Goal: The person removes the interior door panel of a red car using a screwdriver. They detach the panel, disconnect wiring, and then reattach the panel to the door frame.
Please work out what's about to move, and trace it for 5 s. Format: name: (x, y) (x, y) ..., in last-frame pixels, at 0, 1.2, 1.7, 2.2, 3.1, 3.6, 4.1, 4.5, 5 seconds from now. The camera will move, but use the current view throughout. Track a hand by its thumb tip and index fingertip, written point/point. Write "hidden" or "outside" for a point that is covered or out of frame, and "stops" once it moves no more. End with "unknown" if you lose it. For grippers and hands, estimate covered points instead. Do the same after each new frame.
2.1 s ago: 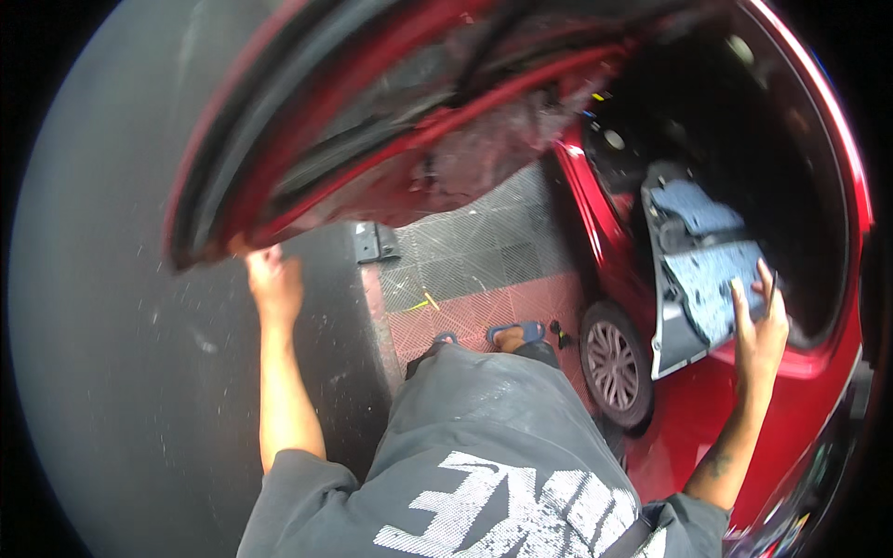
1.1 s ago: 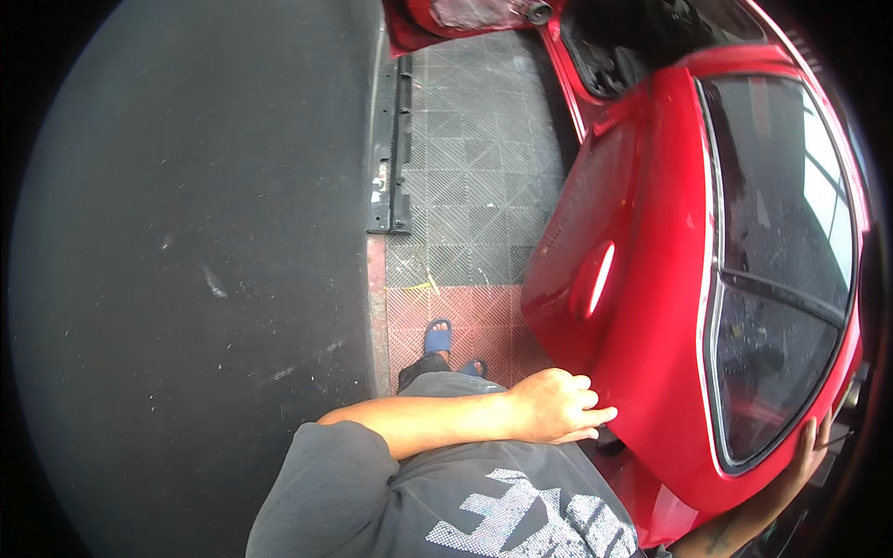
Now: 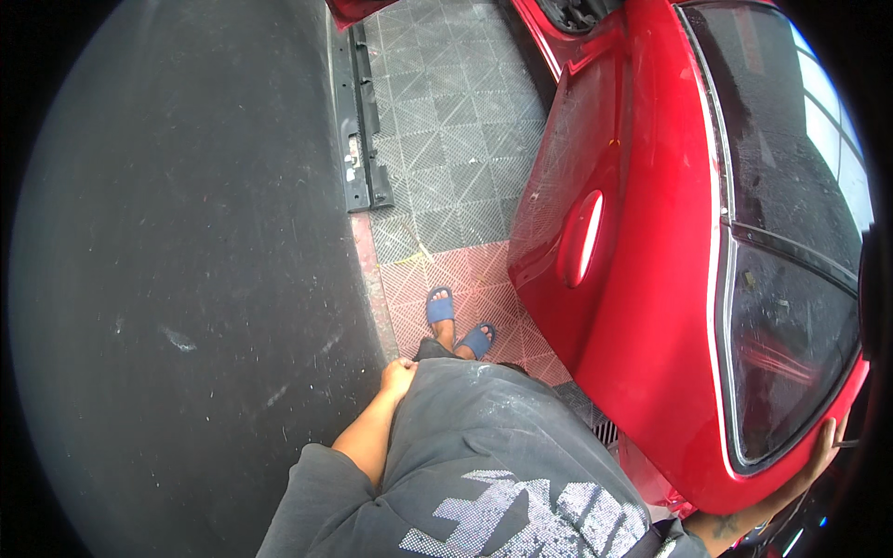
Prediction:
left hand: (416, 364)/(412, 366) (423, 349)/(418, 353) (386, 308)/(383, 314) (356, 218)/(354, 224) (355, 221)/(354, 229) (362, 214)/(362, 222) stops
right hand: (812, 431)/(821, 420) (773, 452)/(788, 452) unknown

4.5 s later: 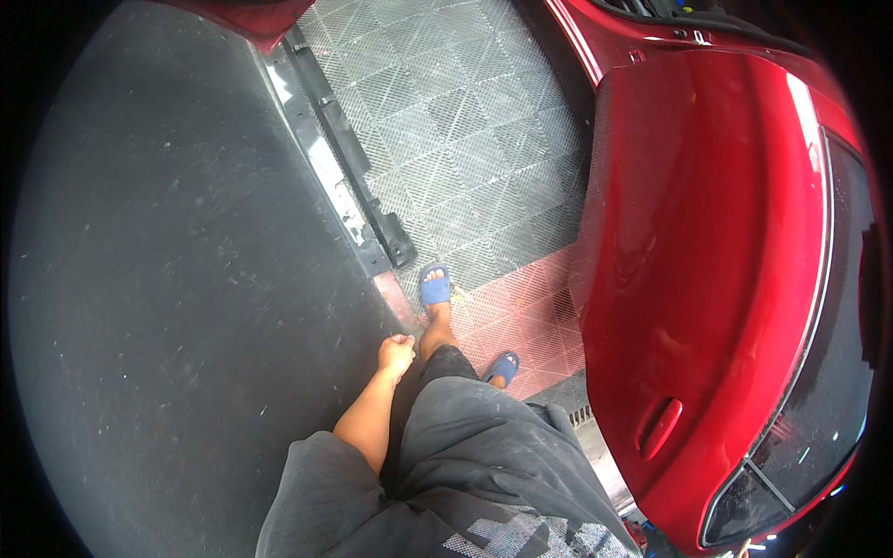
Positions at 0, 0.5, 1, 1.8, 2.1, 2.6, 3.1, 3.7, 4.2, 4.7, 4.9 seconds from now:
red front car door: (251, 17) (251, 17) (251, 17) (251, 17) (251, 17) (251, 17) (251, 17) outside outside outside outside
screwdriver with black and yellow handle: hidden hidden hidden hidden (634, 438) (558, 272) (543, 163) (513, 101) (522, 118) hidden hidden
left hand: (413, 337)/(413, 344) (415, 339)/(416, 347) (417, 338)/(419, 346) (395, 312)/(394, 317) (401, 308)/(403, 313) (376, 308)/(383, 321) (187, 35)/(159, 75) unknown
right hand: (734, 518)/(740, 525) (743, 509)/(748, 515) (743, 511)/(746, 519) (796, 500)/(795, 470) (661, 356)/(615, 360) (552, 250)/(545, 244) (539, 149)/(534, 144) (512, 102)/(508, 92) (517, 119)/(515, 108) (489, 122)/(486, 112) (490, 137)/(486, 137)

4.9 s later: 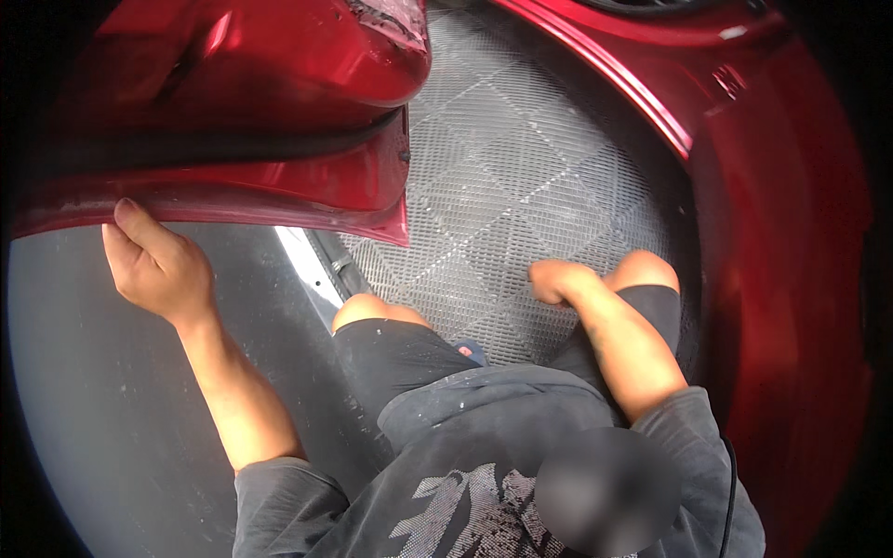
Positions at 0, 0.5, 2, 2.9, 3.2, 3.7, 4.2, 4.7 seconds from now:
red front car door: (237, 98) (577, 27) (553, 10) stops
screwdriver with black and yellow handle: hidden hidden (582, 239) (553, 241) (554, 240) (559, 222) (563, 238) (574, 222)
long black side skirt trim: (318, 265) (318, 265) (319, 259) (299, 272) (293, 259) (309, 288) (315, 287) (316, 279)
left hand: (122, 204)/(147, 216) outside (384, 361)/(374, 364) (336, 382)/(336, 386) (336, 381)/(336, 386) (335, 374)/(335, 379) (346, 371)/(345, 376) (358, 368)/(355, 373)
right hand: (552, 294)/(548, 291) (555, 294)/(550, 297) (567, 242)/(558, 226) (544, 248)/(535, 235) (543, 251)/(534, 233) (563, 235)/(553, 214) (570, 245)/(564, 230) (581, 219)/(580, 210)

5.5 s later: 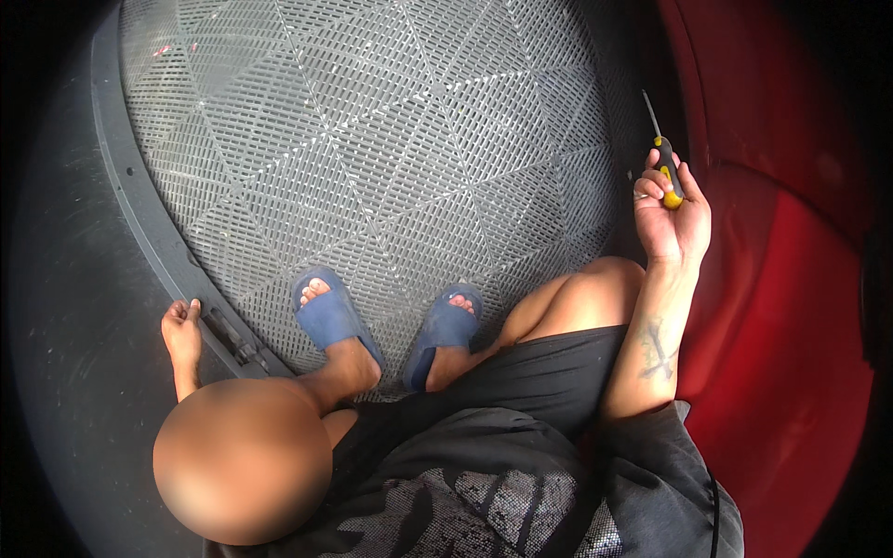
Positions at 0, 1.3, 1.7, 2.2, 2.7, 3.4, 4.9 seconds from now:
screwdriver with black and yellow handle: (661, 149) (472, 330) (485, 336) (596, 179) (585, 195) (535, 214) (594, 129)
long black side skirt trim: (128, 174) (141, 189) (136, 180) (139, 183) (141, 185) (129, 181) (172, 96)
left hand: (193, 300)/(189, 319) (215, 288)/(208, 301) (209, 288)/(199, 300) (213, 287)/(204, 300) (214, 291)/(206, 301) (203, 308)/(194, 328) (282, 145)/(236, 93)
right hand: (684, 164)/(675, 155) (478, 337)/(473, 329) (514, 338)/(505, 323) (608, 212)/(621, 171) (603, 225)/(607, 187) (564, 232)/(561, 187) (617, 183)/(624, 145)

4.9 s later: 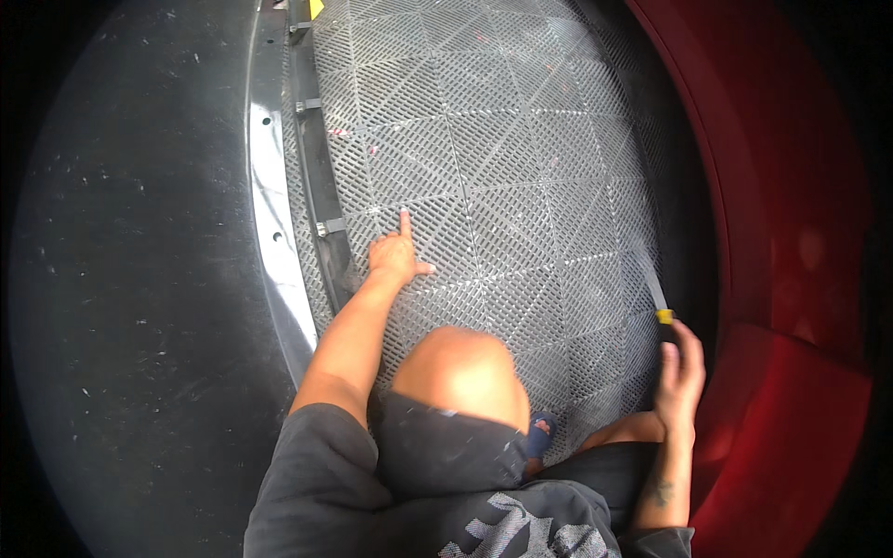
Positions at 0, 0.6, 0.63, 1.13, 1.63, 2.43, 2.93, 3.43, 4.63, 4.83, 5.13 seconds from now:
screwdriver with black and yellow handle: (664, 317) (743, 337) (726, 320) (649, 167) (635, 168) outside (494, 14) outside hidden hidden hidden
left hand: (430, 273)/(399, 212) (431, 265)/(398, 217) (428, 260)/(395, 219) (373, 317)/(373, 324) (427, 74)/(400, 95) unknown
right hand: (673, 348)/(678, 326) (738, 385)/(768, 351) (718, 370)/(748, 334) (684, 213)/(663, 171) (676, 215)/(643, 191) unknown

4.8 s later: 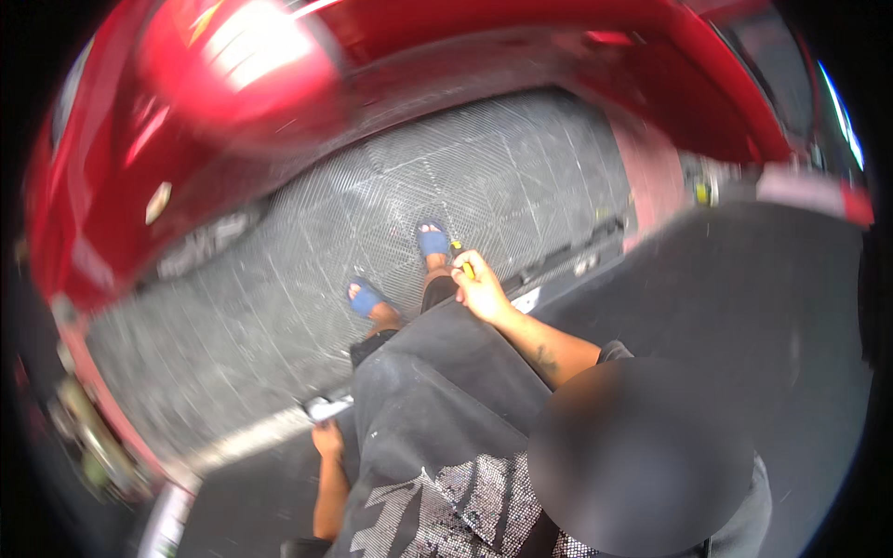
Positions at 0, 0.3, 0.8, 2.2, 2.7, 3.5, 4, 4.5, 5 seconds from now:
red front car door: (453, 49) (453, 49) (453, 49) (453, 49) (453, 49) (453, 49) outside outside (451, 6)
screwdriver with black and yellow handle: (459, 254) (535, 315) (497, 388) (692, 512) (687, 513) (583, 359) (666, 313) (682, 262) (705, 236)
left hand: (326, 417)/(324, 423) (264, 405)/(261, 403) (380, 262)/(390, 261) (398, 199)/(403, 200) (425, 205)/(433, 209) (612, 52)/(613, 56) (610, 28)/(605, 27) (632, 46)/(624, 42) (580, 46)/(580, 50)
right hand: (450, 271)/(453, 266) (523, 319)/(526, 315) (493, 398)/(495, 385) (680, 522)/(694, 523) (675, 523)/(690, 522) (578, 368)/(583, 370) (659, 320)/(660, 321) (680, 272)/(680, 267) (709, 246)/(704, 242)

